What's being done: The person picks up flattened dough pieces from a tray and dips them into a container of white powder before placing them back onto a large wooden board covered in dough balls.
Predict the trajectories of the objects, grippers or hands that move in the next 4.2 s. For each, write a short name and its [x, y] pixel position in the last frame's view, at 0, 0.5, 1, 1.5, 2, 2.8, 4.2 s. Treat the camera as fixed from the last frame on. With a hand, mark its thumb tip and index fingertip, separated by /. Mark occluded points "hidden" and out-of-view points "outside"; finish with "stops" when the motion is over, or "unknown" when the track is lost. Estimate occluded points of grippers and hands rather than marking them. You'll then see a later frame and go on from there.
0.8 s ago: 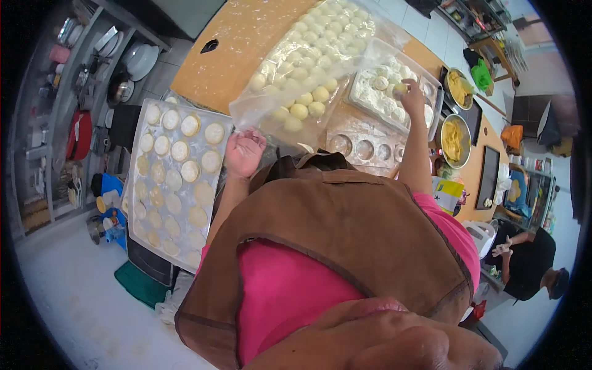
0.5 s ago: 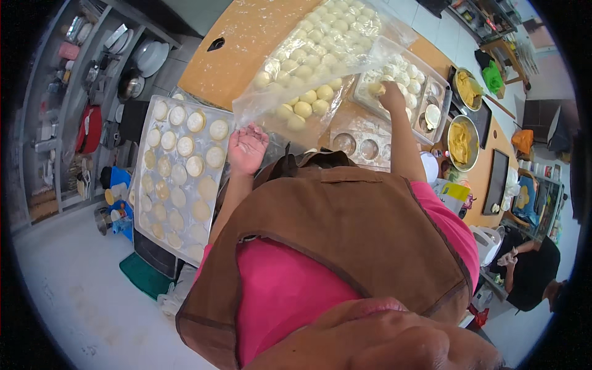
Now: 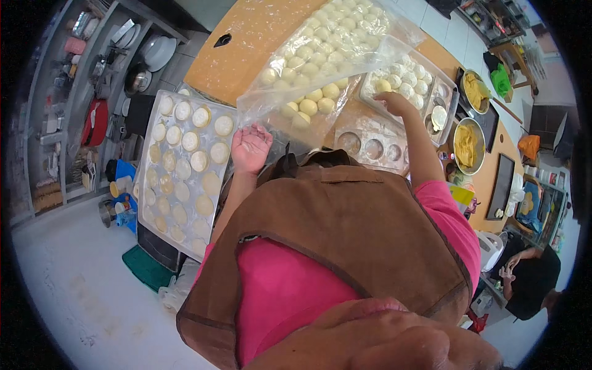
pale yellow dough ball: [267, 77] [267, 77] [267, 77] [267, 77] [267, 77] hidden [374, 84]
clear plastic sheet: [317, 59] [317, 59] [317, 59] [317, 59] [325, 79] [330, 58] [330, 58]
left hand: [239, 127]/[244, 129] [240, 130]/[246, 132] [240, 131]/[245, 134] [249, 130]/[253, 132] [297, 167]/[295, 169] [295, 168]/[292, 169] [225, 120]/[228, 120]
right hand: [389, 103]/[377, 96] [392, 91]/[387, 84] [388, 87]/[380, 74] [396, 97]/[391, 83] [312, 45]/[307, 35] [265, 76]/[261, 71] [374, 100]/[370, 94]

